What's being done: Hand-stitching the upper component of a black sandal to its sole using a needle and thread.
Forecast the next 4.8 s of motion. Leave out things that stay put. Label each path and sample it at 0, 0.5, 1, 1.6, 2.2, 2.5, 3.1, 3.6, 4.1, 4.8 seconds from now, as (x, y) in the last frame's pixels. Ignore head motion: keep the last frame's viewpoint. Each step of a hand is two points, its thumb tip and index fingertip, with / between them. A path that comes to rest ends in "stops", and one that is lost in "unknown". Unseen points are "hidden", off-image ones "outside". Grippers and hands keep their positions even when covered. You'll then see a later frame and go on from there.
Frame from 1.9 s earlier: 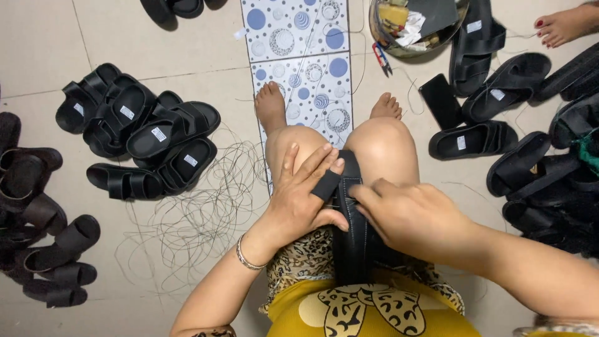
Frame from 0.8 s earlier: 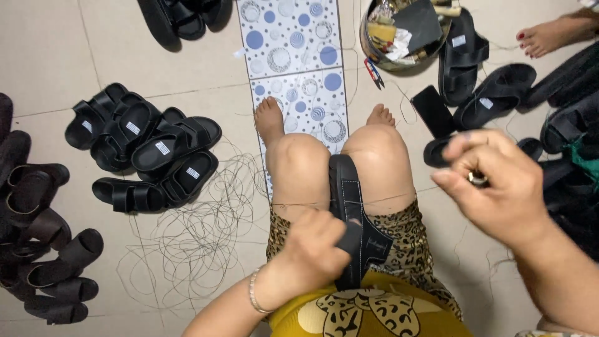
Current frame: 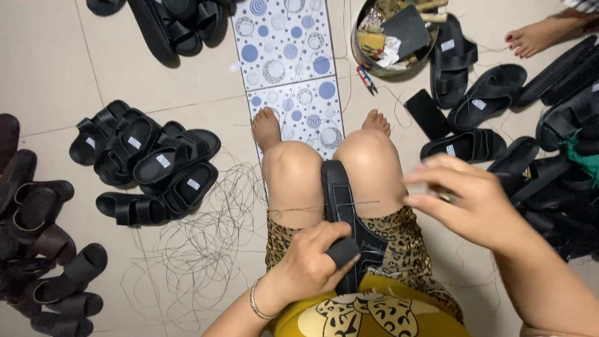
wooden-handled stitching awl: (447, 195) (375, 221) (497, 159) (406, 190) (379, 208) (381, 208) (367, 204) (440, 214) (455, 157) (358, 222)
dark stitching thread: (360, 203) (316, 209) (382, 197) (304, 175) (372, 168) (372, 168) (330, 208) (375, 199) (387, 191) (310, 201)
left hand: (355, 253)/(347, 246) (334, 263)/(326, 257) (304, 240)/(321, 235) (239, 82)/(256, 87) (341, 237)/(331, 168) (344, 237)/(336, 170) (316, 236)/(320, 224) (307, 208)/(308, 184) (356, 223)/(348, 234) (298, 232)/(306, 230)
right hand: (408, 215)/(398, 197) (353, 231)/(336, 222) (466, 146)/(474, 113) (387, 184)/(398, 217) (381, 224)/(354, 208) (389, 224)/(357, 205) (366, 209)/(353, 183) (433, 227)/(407, 192) (430, 155)/(432, 142) (347, 217)/(336, 212)

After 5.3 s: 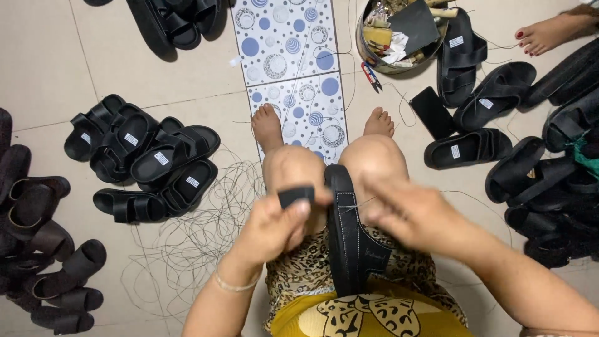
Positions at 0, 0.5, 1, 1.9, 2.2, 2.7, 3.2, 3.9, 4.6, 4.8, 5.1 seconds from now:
black sandal with stitched strap: (351, 232) (351, 232) (339, 227) (333, 228) (330, 229) (345, 224) stops
wooden-handled stitching awl: (382, 208) (410, 192) (379, 201) (354, 197) (348, 200) (412, 193) (423, 196) hidden hidden hidden (456, 175)
dark stitching thread: (360, 204) (305, 176) (313, 197) (310, 202) (309, 203) (302, 199) (308, 197) (309, 187) (310, 175) (304, 176) (374, 183)
left hand: (307, 202)/(315, 224) (263, 94)/(278, 100) (325, 223)/(316, 163) (323, 214)/(312, 215) (306, 196)/(314, 185) (346, 213)/(321, 208) (363, 254)/(347, 255) (315, 218)/(312, 195) (260, 100)/(270, 92) (227, 72)/(248, 78) (179, 138)/(181, 146)
right hand: (380, 210)/(376, 180) (388, 187)/(398, 217) (379, 219)/(354, 200) (356, 204)/(347, 180) (354, 207)/(351, 190) (394, 207)/(387, 203) (401, 209)/(399, 216) (360, 188)/(361, 186) (378, 254)/(370, 248) (394, 200)/(388, 229) (427, 171)/(417, 169)

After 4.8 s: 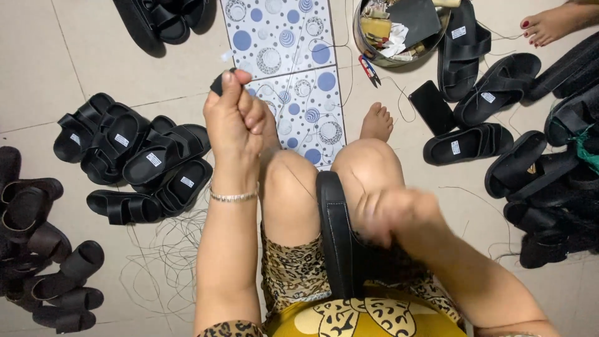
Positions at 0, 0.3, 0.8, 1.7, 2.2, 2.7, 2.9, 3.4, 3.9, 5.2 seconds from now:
black sandal with stitched strap: (342, 236) (342, 236) (357, 202) (341, 216) (343, 218) (338, 231) (334, 230) (326, 220) (330, 226) (341, 226)
wooden-handled stitching awl: hidden (455, 176) (419, 204) (377, 223) (390, 222) (388, 209) (387, 202) (387, 196) (353, 188) (392, 194)
dark stitching thread: (299, 180) (372, 185) hidden hidden hidden (348, 204) (348, 204) hidden hidden (345, 201)
left hand: (220, 74)/(241, 80) (176, 141)/(177, 149) (284, 219)/(290, 217) (164, 140)/(172, 132) (326, 224)/(292, 166) (347, 236)/(338, 164) (348, 236)/(338, 165) (353, 228)/(339, 160) (351, 224)/(339, 160) (360, 243)/(350, 247)
right hand: (390, 204)/(386, 233) (425, 173)/(415, 170) (415, 154)/(405, 178) (356, 215)/(356, 213) (366, 220)/(368, 231) (401, 218)/(379, 192) (382, 217)/(360, 202) (400, 211)/(365, 185) (357, 194)/(358, 181) (374, 200)/(371, 206)

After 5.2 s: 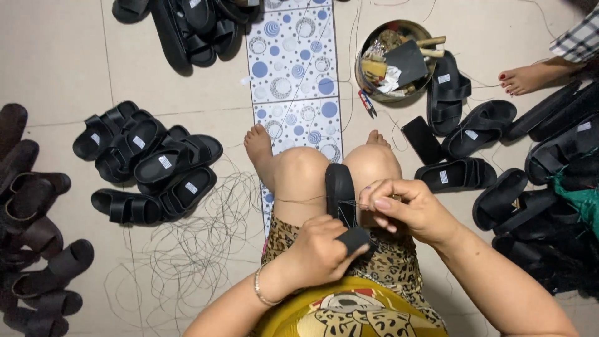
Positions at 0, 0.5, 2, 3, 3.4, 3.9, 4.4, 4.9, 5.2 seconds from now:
wooden-handled stitching awl: (393, 198) (387, 191) (505, 161) (439, 186) (392, 216) (385, 214) (347, 204) (365, 211) (370, 213)
dark stitching thread: (348, 202) (341, 206) (375, 203) (302, 187) (375, 167) (375, 167) (375, 167) (373, 164) (379, 177)
left hand: (359, 242)/(350, 246) (368, 264)/(353, 268) (313, 253)/(320, 259) (236, 142)/(232, 148) (341, 226)/(337, 169) (345, 222)/(341, 168) (348, 219)/(340, 169) (344, 214)/(336, 216) (315, 210)/(313, 196)
right hand: (375, 203)/(372, 209) (365, 195)/(364, 199) (483, 148)/(479, 140) (423, 173)/(422, 159) (388, 237)/(364, 215) (388, 229)/(362, 207) (354, 207)/(355, 186) (363, 215)/(363, 190) (447, 240)/(428, 233)

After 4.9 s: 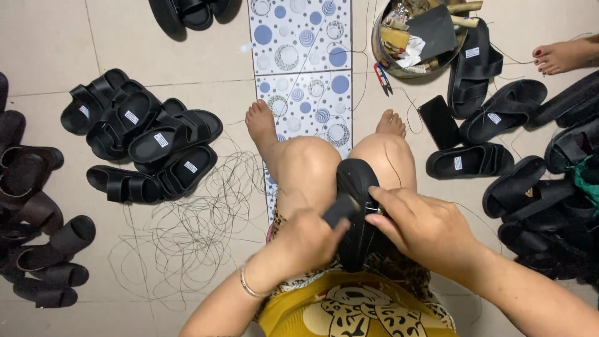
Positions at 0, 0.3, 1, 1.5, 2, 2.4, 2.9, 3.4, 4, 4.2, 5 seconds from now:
black sandal with stitched strap: (358, 216) (360, 216) (354, 221) (356, 224) (354, 223) (354, 223) (354, 223) (354, 223) (351, 210) (342, 208) (332, 231)
wooden-handled stitching awl: (376, 211) (382, 212) (396, 215) (399, 211) (431, 206) (459, 202) (411, 232) (425, 196) (400, 75) (409, 89) (471, 190)
dark stitching thread: (392, 167) (397, 178) (370, 205) (372, 204) (373, 223) (367, 221) (329, 180) (383, 199) hidden hidden hidden
left hand: (354, 216)/(345, 216) (322, 208)/(320, 193) (365, 211)/(339, 223) (365, 201)/(342, 216) (332, 194)/(337, 179) (329, 207)/(346, 204) (287, 79)/(306, 85) (244, 110)/(240, 113) (323, 218)/(306, 193) (324, 219)/(304, 205) (364, 224)/(334, 181)
right hand: (374, 215)/(375, 187) (465, 244)/(444, 234) (369, 218)/(373, 198) (381, 196)/(381, 197) (414, 225)/(406, 226) (435, 195)/(443, 162) (387, 231)/(373, 242) (432, 162)/(422, 172) (394, 72)/(391, 67) (377, 63)/(382, 60) (504, 153)/(511, 126)

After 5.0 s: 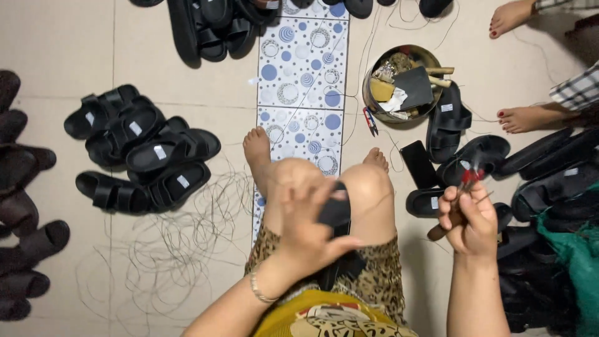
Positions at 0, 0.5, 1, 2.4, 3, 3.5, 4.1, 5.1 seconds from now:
black sandal with stitched strap: (339, 234) (339, 234) (326, 233) (340, 221) (345, 225) (344, 235) (346, 236) (346, 201)
wooden-handled stitching awl: (444, 227) hidden hidden hidden hidden (431, 211) (423, 242) (420, 231)
red thread snips: (471, 177) (376, 210) (355, 202) (371, 189) (372, 197) hidden hidden (409, 207)
dark stitching thread: hidden (300, 181) (291, 188) (294, 197) (301, 199) (296, 205) hidden hidden
left hand: (359, 235)/(336, 201) (308, 192)/(318, 198) (342, 201)/(346, 208) (343, 217)/(324, 214) (356, 218)/(330, 220) (342, 207)/(338, 218) (345, 203)/(317, 205) (330, 278)/(315, 239)
right hand: (464, 196)/(467, 178) (381, 217)/(369, 202) (350, 205)/(356, 195) (375, 195)/(373, 187) (373, 205)/(375, 189) (368, 202)/(364, 197) (425, 206)/(424, 208) (428, 221)/(419, 202)

